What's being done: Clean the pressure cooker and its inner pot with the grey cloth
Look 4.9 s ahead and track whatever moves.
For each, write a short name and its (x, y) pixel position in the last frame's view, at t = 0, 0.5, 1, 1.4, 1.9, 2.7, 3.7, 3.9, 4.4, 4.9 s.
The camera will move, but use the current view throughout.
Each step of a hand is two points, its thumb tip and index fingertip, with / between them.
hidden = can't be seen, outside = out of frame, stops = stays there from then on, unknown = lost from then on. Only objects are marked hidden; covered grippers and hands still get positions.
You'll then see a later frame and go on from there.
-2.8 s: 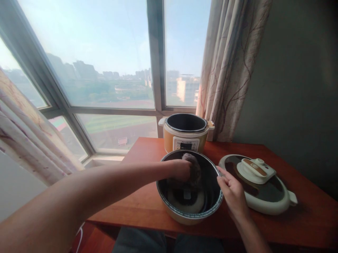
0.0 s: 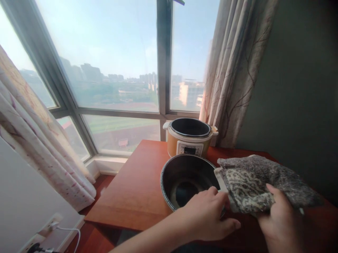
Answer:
golden inner pot with black interior: (190, 186) (183, 192) (178, 181) (173, 178) (167, 173) (168, 180) (166, 168) (165, 169) (166, 175) (165, 174)
grey patterned cloth: (259, 184) (238, 180) (218, 176) (204, 174) (186, 189) (169, 145) (177, 190) (179, 189) (173, 155) (174, 152)
left hand: (239, 228)/(228, 209) (212, 227)/(210, 224) (183, 218)/(185, 197) (181, 216)/(180, 198) (181, 207)/(185, 199) (177, 218)/(181, 205) (168, 199)/(173, 191) (171, 202)/(175, 192) (168, 205)/(174, 192) (166, 205)/(170, 193)

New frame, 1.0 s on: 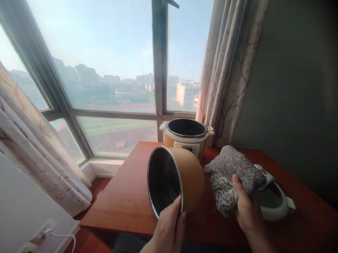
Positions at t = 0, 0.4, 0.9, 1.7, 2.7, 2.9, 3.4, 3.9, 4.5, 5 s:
golden inner pot with black interior: (175, 181) (170, 179) (165, 173) (166, 180) (163, 168) (162, 170) (164, 176) (162, 175) (161, 170) (162, 168)
grey patterned cloth: (215, 176) (201, 173) (184, 189) (166, 146) (175, 190) (177, 189) (170, 155) (171, 152) (171, 172) (176, 184)
left hand: (181, 218)/(182, 197) (178, 216)/(178, 198) (178, 207)/(183, 199) (175, 218)/(179, 205) (166, 200)/(171, 192) (168, 202)/(173, 193) (166, 205)/(172, 192) (163, 205)/(168, 194) (161, 196)/(167, 195) (165, 198)/(171, 192)

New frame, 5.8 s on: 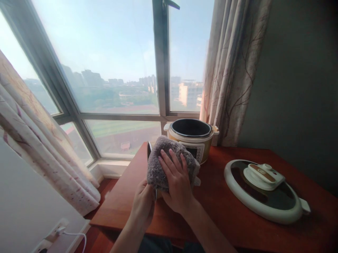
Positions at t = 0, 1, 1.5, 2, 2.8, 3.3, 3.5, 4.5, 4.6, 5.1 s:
golden inner pot with black interior: (166, 173) (164, 171) (167, 169) (171, 184) (168, 178) (170, 178) (170, 178) (168, 178) (166, 172) (166, 174)
grey patterned cloth: (170, 164) (169, 160) (177, 190) (176, 162) (173, 162) (176, 178) (172, 156) (174, 161) (178, 179) (179, 175)
left hand: (161, 177)/(163, 180) (163, 191)/(169, 192) (160, 189)/(166, 197) (170, 214)/(175, 207) (163, 192)/(173, 190) unknown
right hand: (161, 184)/(158, 158) (163, 177)/(159, 155) (171, 213)/(166, 194) (174, 173)/(162, 154) (167, 180)/(155, 159) (173, 196)/(160, 178) (169, 168)/(157, 151) (171, 178)/(163, 156) (178, 201)/(170, 179) (181, 189)/(169, 169)

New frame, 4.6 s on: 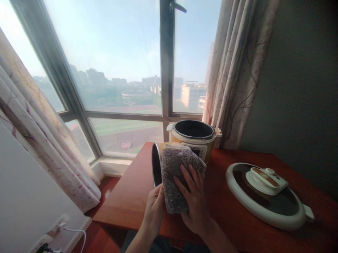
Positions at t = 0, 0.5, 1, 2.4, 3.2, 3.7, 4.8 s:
golden inner pot with black interior: (169, 171) (169, 174) (174, 180) (164, 171) (173, 179) (171, 179) (171, 166)
grey patterned cloth: (181, 179) (182, 175) (175, 148) (182, 179) (175, 148) (180, 156) (181, 196)
left hand: (166, 184)/(176, 188) (168, 182)/(176, 180) (184, 216)/(189, 203) (167, 181)/(174, 181) (174, 215)/(178, 209) (179, 212)/(186, 210) (165, 160)/(174, 158)
right hand: (180, 201)/(173, 179) (184, 189)/(173, 168) (176, 152)/(166, 144) (175, 198)/(173, 173) (169, 151)/(166, 143) (175, 165)/(171, 147) (177, 221)/(174, 196)

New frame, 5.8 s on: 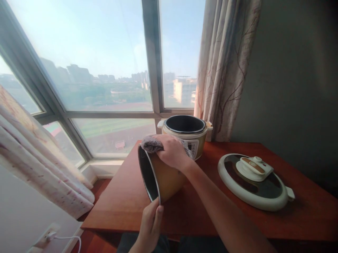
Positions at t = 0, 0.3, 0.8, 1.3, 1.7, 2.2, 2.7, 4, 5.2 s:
golden inner pot with black interior: (162, 173) (159, 172) (157, 163) (161, 182) (165, 179) (165, 178) (159, 170) (163, 171) (140, 176)
grey patterned cloth: (160, 145) (166, 155) (169, 182) (173, 166) (163, 147) (167, 150) (171, 177) (161, 143) (175, 183)
left hand: (167, 206)/(169, 200) (162, 194)/(166, 200) (154, 170)/(161, 172) (160, 194)/(167, 201) (171, 213)/(178, 211) (169, 214)/(176, 209) (158, 188)/(167, 190) (168, 199)/(167, 208) (120, 185)/(126, 174)
right hand: (159, 149)/(151, 138) (162, 170)/(155, 151) (165, 207)/(160, 186) (171, 181)/(158, 159) (165, 148)/(157, 144) (165, 158)/(155, 144) (170, 200)/(161, 181) (161, 146)/(157, 134) (171, 194)/(178, 177)

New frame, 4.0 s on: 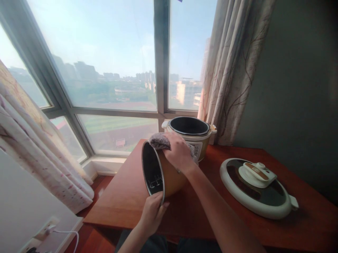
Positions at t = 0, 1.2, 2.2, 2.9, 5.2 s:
golden inner pot with black interior: (166, 171) (144, 174) (151, 180) (152, 178) (153, 181)
grey patterned cloth: (165, 143) (177, 184) (164, 179) (186, 165) (181, 177)
left hand: (170, 200)/(169, 209) (125, 183)/(130, 172) (132, 187)/(142, 180) (128, 191)/(132, 178) (136, 191)/(140, 181)
right hand: (166, 146)/(163, 134) (173, 195)/(180, 178) (167, 206)/(153, 184) (184, 163)/(183, 154) (181, 184)/(177, 165)

